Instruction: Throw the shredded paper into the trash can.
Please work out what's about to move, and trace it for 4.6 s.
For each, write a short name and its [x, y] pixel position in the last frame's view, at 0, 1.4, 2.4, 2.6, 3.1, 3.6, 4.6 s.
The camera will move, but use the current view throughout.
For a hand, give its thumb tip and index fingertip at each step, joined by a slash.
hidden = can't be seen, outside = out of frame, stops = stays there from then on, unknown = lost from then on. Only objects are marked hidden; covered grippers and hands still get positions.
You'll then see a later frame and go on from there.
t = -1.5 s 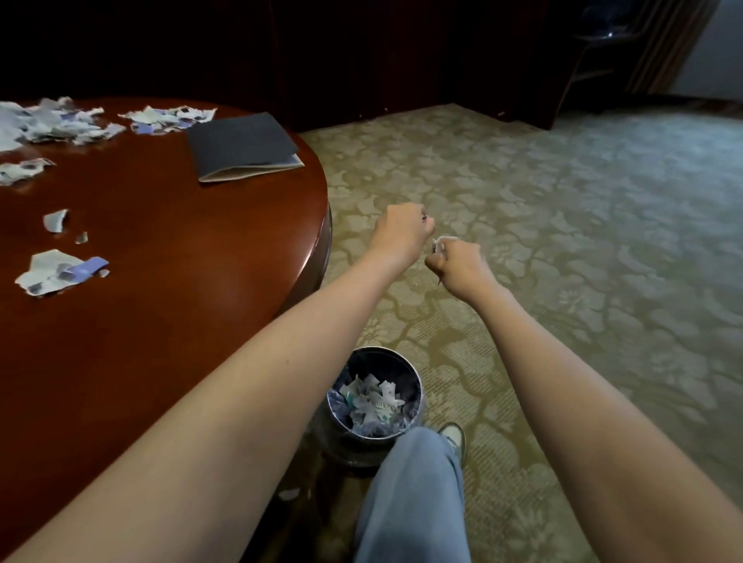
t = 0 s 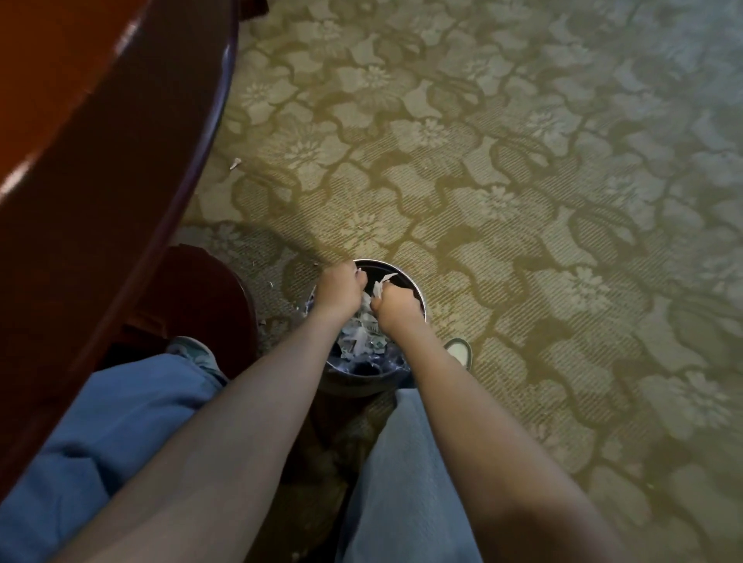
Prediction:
handful of torn paper scraps: [378, 287] [370, 304] hidden hidden hidden hidden hidden
left hand: [357, 267]/[350, 279] [361, 282]/[357, 280] [405, 1]/[404, 32] outside unknown
right hand: [377, 299]/[383, 310] [375, 307]/[388, 291] [443, 160]/[453, 118] [418, 58]/[435, 11] outside outside outside

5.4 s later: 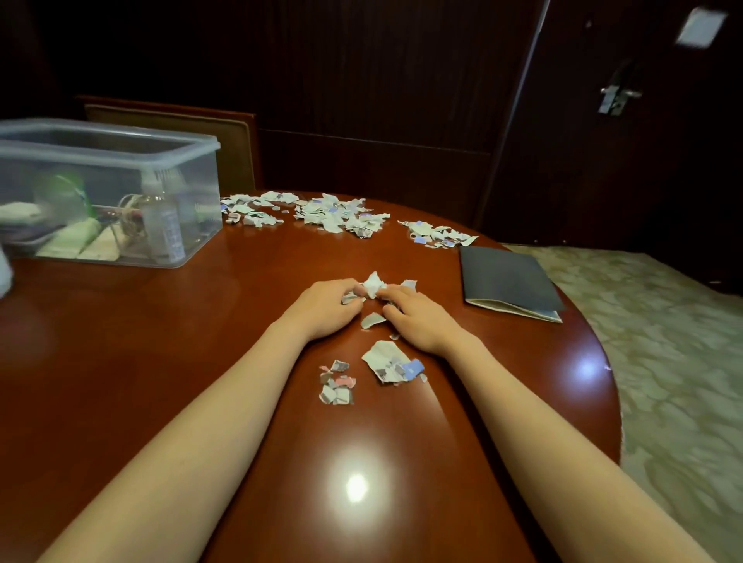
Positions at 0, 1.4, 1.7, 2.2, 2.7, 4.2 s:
handful of white and purple paper scraps: [391, 362] [395, 362] [431, 367] [479, 355] [482, 357] [627, 337]
left hand: [362, 296]/[369, 291] [434, 433]/[373, 296] [463, 429]/[396, 295] [501, 429]/[459, 347] [478, 385]/[465, 399] [585, 340]/[583, 353]
right hand: [385, 303]/[373, 290] [396, 334]/[395, 334] [427, 334]/[432, 353] [497, 322]/[480, 357] [500, 326]/[491, 359] [652, 316]/[658, 349]

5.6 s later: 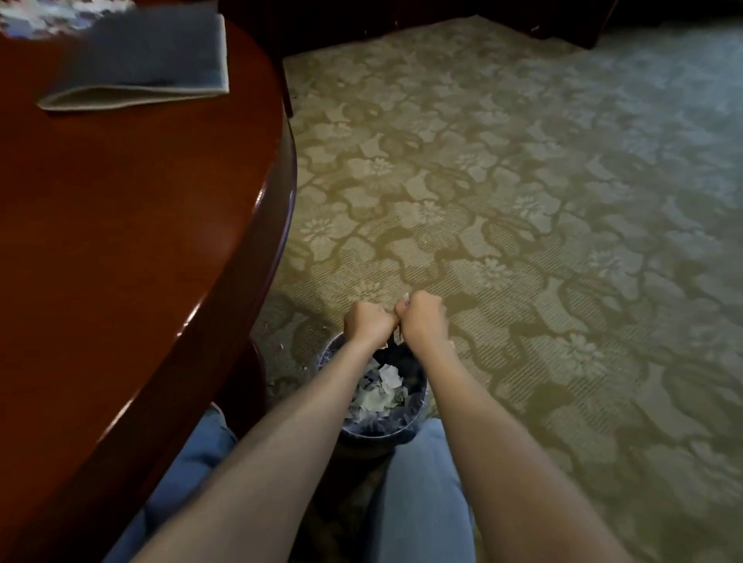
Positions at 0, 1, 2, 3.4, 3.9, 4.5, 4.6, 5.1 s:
handful of white and purple paper scraps: [398, 329] [369, 364] hidden hidden hidden hidden hidden hidden
handful of white shredded paper: [58, 14] [58, 14] [58, 14] [58, 14] [32, 2] [1, 20] outside outside
left hand: [389, 320]/[382, 325] [358, 351]/[363, 362] [357, 320]/[361, 327] outside outside outside outside outside
right hand: [411, 301]/[414, 319] [373, 345]/[375, 358] [398, 309]/[388, 332] outside/[45, 29] outside outside outside outside

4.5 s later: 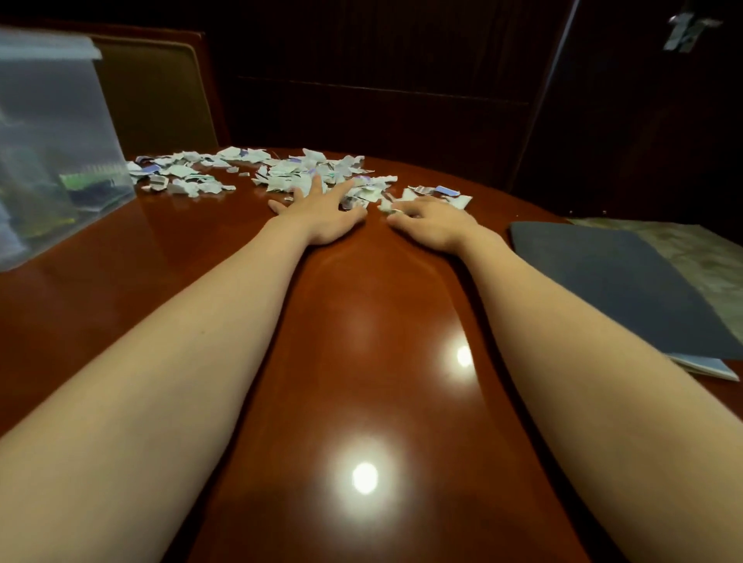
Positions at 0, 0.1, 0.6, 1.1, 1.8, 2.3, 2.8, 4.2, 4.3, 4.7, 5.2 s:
handful of white shredded paper: [418, 200] [378, 207] [373, 219] [381, 226] [388, 381] [410, 430] [513, 367] outside outside outside outside
left hand: [367, 208]/[353, 179] [367, 209]/[357, 193] [350, 197]/[343, 224] [380, 215]/[363, 231] [390, 295]/[352, 371] [347, 345]/[292, 473] [356, 189]/[324, 371] outside outside outside/[742, 451] outside
right hand: [387, 214]/[390, 209] [371, 221]/[367, 220] [386, 194]/[405, 168] [379, 225]/[387, 217] [378, 316]/[387, 324] [485, 375]/[486, 452] [667, 324]/[643, 420] outside outside outside unknown

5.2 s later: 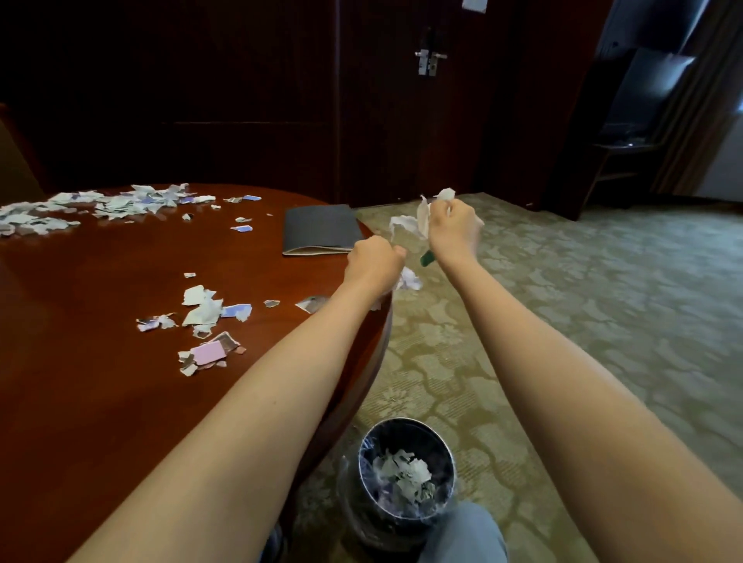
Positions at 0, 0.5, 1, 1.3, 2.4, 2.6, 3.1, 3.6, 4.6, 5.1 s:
handful of white shredded paper: [416, 229] [481, 304] [457, 368] [435, 399] [412, 454] [413, 451] [412, 471] [412, 471] hidden hidden
left hand: [391, 245]/[383, 261] [458, 296]/[452, 312] [439, 352]/[431, 368] [429, 383]/[416, 398] [407, 428]/[400, 438] [408, 427]/[405, 437] [431, 377]/[427, 379] [444, 294]/[441, 299] [197, 247]/[203, 249] [191, 224]/[180, 210]
right hand: [445, 202]/[430, 221] [505, 284]/[494, 298] [474, 353]/[469, 365] [449, 384]/[446, 398] [423, 436]/[422, 446] [422, 435]/[423, 448] [450, 393]/[450, 399] [457, 314]/[454, 324] [227, 267]/[226, 248] [233, 220]/[246, 206]

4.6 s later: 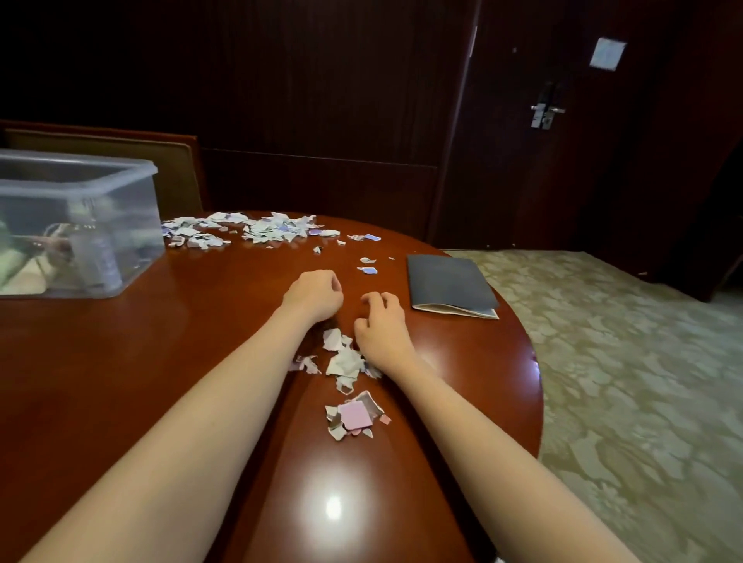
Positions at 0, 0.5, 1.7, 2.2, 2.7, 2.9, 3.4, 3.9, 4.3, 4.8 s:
bunch of pink, blue and white paper scraps: [351, 385] [351, 385] [351, 385] [351, 385] [352, 389] [344, 394] [333, 368] [378, 354] [387, 352] [386, 339]
left hand: [336, 288]/[339, 290] [324, 259]/[314, 244] [300, 249]/[306, 249] [317, 287]/[334, 284] [318, 331]/[340, 324] [322, 343]/[338, 328] [320, 327]/[336, 312] [404, 393]/[393, 358] [397, 388]/[376, 356] [373, 364]/[369, 351]
right hand: [363, 315]/[362, 294] [361, 261]/[373, 249] [332, 269]/[327, 258] [332, 300]/[320, 292] [340, 340]/[321, 343] [311, 395]/[311, 352] [322, 360]/[319, 352] [377, 319]/[373, 343] [385, 324]/[389, 358] [378, 339]/[376, 356]

